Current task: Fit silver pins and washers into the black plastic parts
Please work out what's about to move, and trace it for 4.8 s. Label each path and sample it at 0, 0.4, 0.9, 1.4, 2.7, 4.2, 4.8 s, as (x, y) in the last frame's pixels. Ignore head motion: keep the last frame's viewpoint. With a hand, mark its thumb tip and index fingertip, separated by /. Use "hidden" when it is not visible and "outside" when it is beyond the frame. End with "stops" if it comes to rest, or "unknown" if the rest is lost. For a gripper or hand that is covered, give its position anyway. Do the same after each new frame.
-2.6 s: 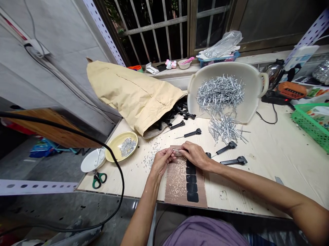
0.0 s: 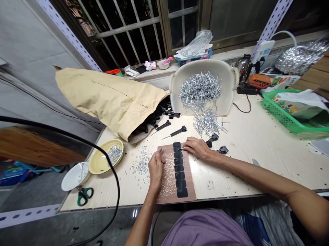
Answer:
black plastic part with silver pin: (198, 148) (200, 149) (197, 163) (207, 159) (215, 170) stops
black plastic part with silver pin: (178, 131) (178, 131) (178, 131) (178, 131) (171, 140) (180, 146) (178, 147)
left hand: (159, 152)/(163, 150) (160, 152)/(166, 158) (160, 152)/(166, 153) (158, 154)/(161, 151) (146, 146)/(148, 145) (157, 150)/(160, 150) (159, 151)/(161, 153)
right hand: (184, 147)/(185, 148) (186, 157)/(186, 161) (184, 158)/(186, 161) (194, 158)/(194, 160) (159, 143)/(155, 142) (167, 149)/(168, 150) (167, 150)/(170, 151)

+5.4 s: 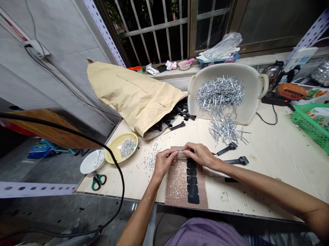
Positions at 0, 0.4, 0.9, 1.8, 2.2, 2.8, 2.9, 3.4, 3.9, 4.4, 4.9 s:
black plastic part with silver pin: (198, 152) (213, 152) (216, 166) (230, 157) (237, 157) stops
black plastic part with silver pin: (178, 126) (178, 126) (178, 126) (178, 126) (177, 130) (186, 136) (188, 140) (192, 146) (195, 148) (195, 148) (200, 151)
left hand: (179, 152)/(180, 151) (179, 154)/(174, 145) (179, 155)/(175, 147) (169, 153)/(167, 147) (156, 148)/(157, 146) (159, 145)/(160, 145) (158, 144)/(160, 144) (164, 146)/(165, 145) (167, 146)/(168, 144) (169, 146)/(170, 144) (175, 150)/(175, 145)
right hand: (185, 151)/(185, 153) (200, 149)/(201, 150) (201, 166)/(201, 168) (214, 157)/(215, 158) (172, 132)/(171, 132) (173, 137)/(167, 135) (173, 141)/(167, 140) (173, 147)/(170, 146) (176, 147)/(175, 147) (177, 147)/(177, 148) (187, 148)/(188, 151)

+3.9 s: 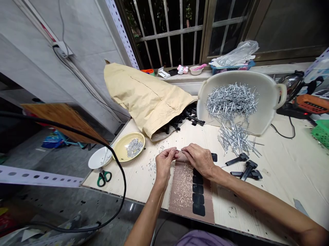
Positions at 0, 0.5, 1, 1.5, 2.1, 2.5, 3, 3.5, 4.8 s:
black plastic part with silver pin: (204, 155) (203, 155) (208, 159) (222, 174) (227, 165) (224, 165) (223, 166) (223, 167) (224, 169)
left hand: (175, 150)/(176, 148) (177, 150)/(178, 148) (184, 155)/(182, 149) (187, 160)/(180, 151) (190, 158)/(191, 157) (192, 156)/(191, 157) (195, 157)/(194, 156) (197, 158)/(196, 157) (197, 161)/(197, 161)
right hand: (184, 152)/(183, 152) (186, 152)/(185, 153) (196, 155)/(196, 158) (209, 171)/(209, 174) (214, 160)/(213, 161) (206, 162)/(202, 159) (204, 161)/(200, 159) (204, 162)/(201, 161) (207, 164)/(206, 165)

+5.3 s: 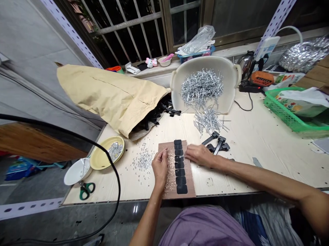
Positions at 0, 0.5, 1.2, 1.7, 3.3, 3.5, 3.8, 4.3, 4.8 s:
black plastic part with silver pin: (199, 156) (202, 172) (200, 167) (219, 165) hidden hidden hidden (219, 160) (219, 160)
bunch of black plastic parts: hidden hidden hidden hidden hidden hidden (158, 123) (158, 127) (155, 131)
left hand: (166, 152)/(167, 149) (167, 152)/(168, 149) (167, 152)/(169, 151) (167, 152)/(168, 151) (147, 150)/(152, 148) (147, 149)/(151, 147) (148, 150)/(152, 148) (151, 138)/(155, 139) (151, 129)/(154, 128)
right hand: (187, 157)/(189, 159) (188, 163)/(188, 167) (186, 174)/(190, 174) (203, 168)/(207, 168) (141, 119)/(142, 111) unknown

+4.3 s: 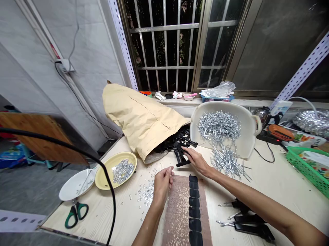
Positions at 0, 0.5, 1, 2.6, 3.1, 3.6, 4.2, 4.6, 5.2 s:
bunch of black plastic parts: (180, 156) (179, 160) (169, 173) (164, 166) (178, 167) (173, 167) (172, 169) (178, 170) (173, 164)
silver pin: hidden hidden hidden hidden hidden hidden (198, 153) (194, 160) (184, 155)
left hand: (173, 167)/(175, 168) (178, 158)/(178, 156) (173, 169)/(176, 166) (177, 168)/(173, 166) (185, 169)/(181, 163) (186, 169)/(185, 168) (185, 173)/(185, 171) (194, 177)/(192, 173) (188, 172)/(186, 168)
right hand: (187, 155)/(181, 147) (185, 164)/(182, 151) (177, 155)/(181, 152) (185, 151)/(183, 146) (198, 156)/(195, 161) unknown

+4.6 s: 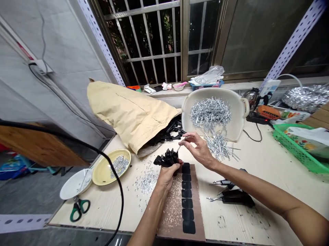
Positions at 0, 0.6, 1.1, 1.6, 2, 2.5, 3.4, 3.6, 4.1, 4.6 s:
bunch of black plastic parts: (168, 160) (163, 155) (165, 158) (177, 160) (173, 159) (171, 158) (174, 154) (170, 153) (167, 154) (174, 153)
silver pin: (179, 148) (173, 145) (175, 146) (191, 153) (188, 150) (185, 150) hidden hidden hidden hidden
silver pin: hidden hidden (203, 145) (187, 143) (181, 146) (177, 145) hidden hidden hidden hidden
silver pin: hidden hidden hidden hidden hidden (205, 147) (179, 148) (176, 142) (173, 143) hidden
silver pin: hidden hidden hidden hidden hidden hidden hidden hidden (197, 143) (177, 143)
left hand: (182, 164)/(181, 160) (177, 160)/(176, 157) (179, 161)/(177, 159) (187, 165)/(184, 158) (185, 162)/(182, 157) (180, 161)/(178, 156) (180, 161)/(180, 158) (177, 159)/(178, 156) (174, 159)/(175, 156) (178, 160)/(179, 158)
right hand: (185, 143)/(184, 136) (207, 139)/(206, 140) (205, 145)/(206, 146) (194, 136)/(196, 130) (199, 136)/(197, 135) (207, 146)/(207, 148) (179, 151)/(181, 148) (190, 139)/(189, 134) (200, 142)/(200, 145) (180, 140)/(180, 141)

